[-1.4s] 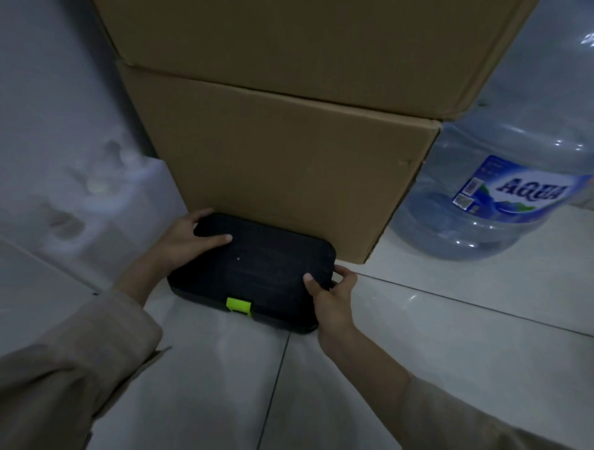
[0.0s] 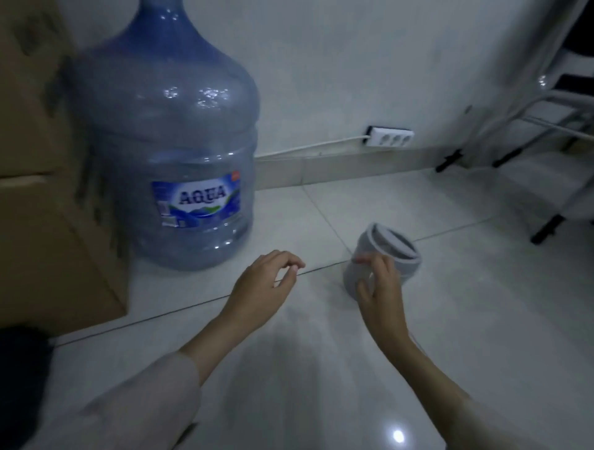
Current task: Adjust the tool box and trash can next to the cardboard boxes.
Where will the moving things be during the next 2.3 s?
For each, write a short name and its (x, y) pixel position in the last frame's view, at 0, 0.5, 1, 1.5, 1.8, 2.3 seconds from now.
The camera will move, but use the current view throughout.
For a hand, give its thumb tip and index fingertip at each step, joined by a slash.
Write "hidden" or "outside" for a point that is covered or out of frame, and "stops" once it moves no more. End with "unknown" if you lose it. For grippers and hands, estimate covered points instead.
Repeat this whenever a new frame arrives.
small gray swing-lid trash can: (384, 260) (390, 265) (361, 267) (233, 281) (97, 329) (58, 338)
left hand: (301, 265)/(308, 266) (399, 241)/(389, 225) (354, 253)/(349, 239) (225, 281)/(215, 265) (74, 324)/(59, 303) (26, 329)/(17, 304)
right hand: (366, 280)/(359, 263) (408, 260)/(407, 246) (379, 261)/(388, 261) (236, 289)/(266, 270) (95, 333)/(144, 297) (54, 324)/(123, 295)

